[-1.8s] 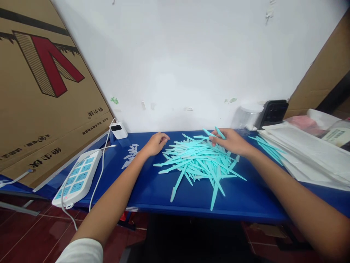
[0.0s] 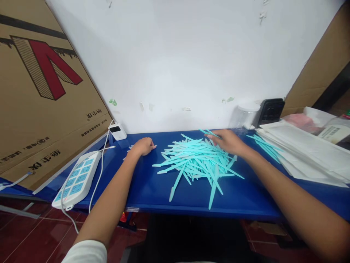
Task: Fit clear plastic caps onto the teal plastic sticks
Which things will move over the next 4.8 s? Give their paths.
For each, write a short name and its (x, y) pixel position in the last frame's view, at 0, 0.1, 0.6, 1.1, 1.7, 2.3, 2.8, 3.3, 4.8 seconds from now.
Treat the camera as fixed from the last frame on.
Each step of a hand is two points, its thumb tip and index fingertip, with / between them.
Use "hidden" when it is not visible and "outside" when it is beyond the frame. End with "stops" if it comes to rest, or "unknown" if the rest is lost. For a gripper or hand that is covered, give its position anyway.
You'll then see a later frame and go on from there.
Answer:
few teal plastic sticks: (210, 134) (209, 135) (207, 135) (205, 140) (202, 146) (216, 131) (215, 132) (216, 134) (197, 143)
clear plastic cap: (154, 146) (158, 147) (167, 141) (181, 142) (186, 148) hidden hidden hidden hidden
clear plastic cap: hidden hidden hidden hidden hidden hidden (138, 153) (142, 149) (182, 142)
left hand: (157, 148)/(153, 149) (160, 148)/(157, 149) (169, 142)/(167, 142) (183, 142)/(181, 142) (189, 149)/(186, 149) (163, 142)/(162, 142) (137, 155)/(137, 153) (145, 149)/(141, 148) (183, 141)/(181, 141)
right hand: (208, 136)/(214, 145) (207, 137)/(215, 146) (205, 139)/(209, 143) (202, 146)/(204, 148) (198, 151)/(200, 154) (211, 131)/(217, 140) (211, 134)/(214, 140) (210, 135)/(214, 140) (200, 145)/(196, 142)

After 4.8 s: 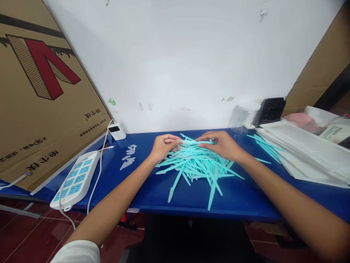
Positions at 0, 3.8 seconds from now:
left hand: (182, 141)/(180, 141) (169, 140)/(168, 142)
right hand: (199, 144)/(195, 142) (267, 144)/(272, 143)

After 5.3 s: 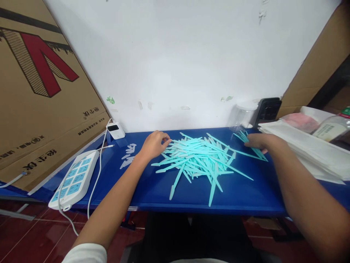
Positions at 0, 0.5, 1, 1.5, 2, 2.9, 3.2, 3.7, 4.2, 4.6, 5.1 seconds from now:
bunch of teal plastic sticks: (252, 145) (259, 143) (267, 132) (236, 120) (242, 121) (242, 122) (240, 121) (229, 123) (225, 124) (224, 125) (222, 126)
small heap of clear plastic caps: (128, 155) (128, 155) (128, 155) (128, 155) (128, 155) (128, 155) (128, 155) (128, 155) (130, 151) (143, 146) (159, 140)
left hand: (170, 141)/(170, 142) (171, 141)/(171, 142) (171, 141)/(171, 142) (171, 141)/(171, 142) (172, 141)/(171, 143) (172, 142)/(171, 143) (166, 138)/(166, 139) (132, 147)/(128, 145) (141, 155)/(134, 142) (160, 140)/(157, 134) (158, 136)/(156, 138)
right hand: (244, 145)/(247, 144) (245, 140)/(250, 142) (254, 131)/(263, 135) (229, 119)/(233, 122) (233, 117)/(236, 124) (232, 119)/(235, 127) (230, 117)/(229, 123) (219, 122)/(216, 129) (218, 123)/(213, 128) (216, 125)/(213, 129) (214, 127)/(213, 134)

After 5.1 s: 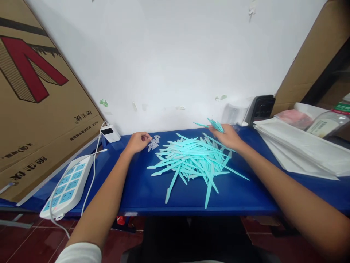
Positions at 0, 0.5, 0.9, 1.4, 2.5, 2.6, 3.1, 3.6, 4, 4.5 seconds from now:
bunch of teal plastic sticks: (217, 126) (213, 129) (215, 127) (211, 130) (205, 134) (208, 130) (209, 130) (209, 131) (209, 131) (207, 135)
clear plastic cap: hidden (156, 147) (160, 138) (172, 139) (175, 141) hidden hidden hidden hidden hidden
clear plastic cap: hidden hidden hidden hidden hidden hidden hidden (148, 147) (160, 139) (177, 143)
left hand: (153, 139)/(151, 140) (159, 148)/(155, 148) (163, 139)/(163, 137) (171, 136)/(173, 138) (177, 139)/(177, 142) (176, 141)/(177, 145) (154, 139)/(151, 141) (150, 150)/(147, 151) (163, 140)/(161, 141) (179, 145)/(179, 144)
right hand: (208, 127)/(208, 134) (206, 130)/(209, 134) (205, 132)/(207, 134) (200, 135)/(201, 136) (197, 137)/(198, 137) (202, 133)/(204, 133) (202, 135)/(206, 141) (202, 133)/(207, 141) (201, 138)/(201, 137) (197, 143)/(198, 141)

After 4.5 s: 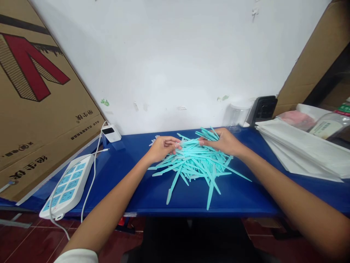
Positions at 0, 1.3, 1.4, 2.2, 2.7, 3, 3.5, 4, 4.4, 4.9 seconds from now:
clear plastic cap: hidden hidden hidden (159, 145) (171, 139) (177, 140) (178, 142) (180, 139) (182, 139) (185, 145)
left hand: (182, 145)/(181, 144) (179, 145)/(179, 146) (175, 143)/(175, 143) (160, 146)/(156, 148) (172, 138)/(173, 137) (176, 141)/(179, 136) (178, 142)/(180, 141) (181, 142)/(180, 138) (181, 143)/(181, 139) (187, 147)/(186, 145)
right hand: (200, 143)/(200, 141) (207, 133)/(210, 136) (206, 134)/(209, 139) (203, 138)/(205, 144) (203, 137)/(203, 141) (202, 140)/(200, 144) (199, 144)/(198, 147) (200, 143)/(200, 148) (201, 142)/(201, 147) (198, 148)/(197, 150)

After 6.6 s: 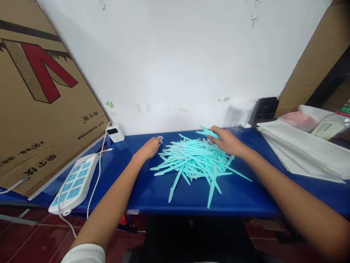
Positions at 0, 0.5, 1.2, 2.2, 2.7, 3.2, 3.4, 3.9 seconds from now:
bunch of teal plastic sticks: (209, 133) (209, 134) (203, 141) (215, 128) (213, 131) (208, 136) stops
clear plastic cap: (160, 142) (170, 136) (183, 142) hidden hidden hidden hidden hidden
clear plastic cap: hidden hidden hidden hidden (156, 145) (156, 148) (159, 148) (180, 142)
left hand: (159, 144)/(162, 143) (173, 135)/(172, 138) (185, 143)/(183, 143) (172, 140)/(172, 138) (158, 145)/(156, 143) (159, 148)/(154, 149) (161, 148)/(156, 151) (182, 143)/(182, 142)
right hand: (208, 136)/(213, 140) (204, 136)/(210, 144) (197, 146)/(203, 151) (212, 130)/(213, 136) (212, 133)/(216, 133) (204, 140)/(213, 142) (203, 140)/(212, 142) (202, 141)/(211, 149)

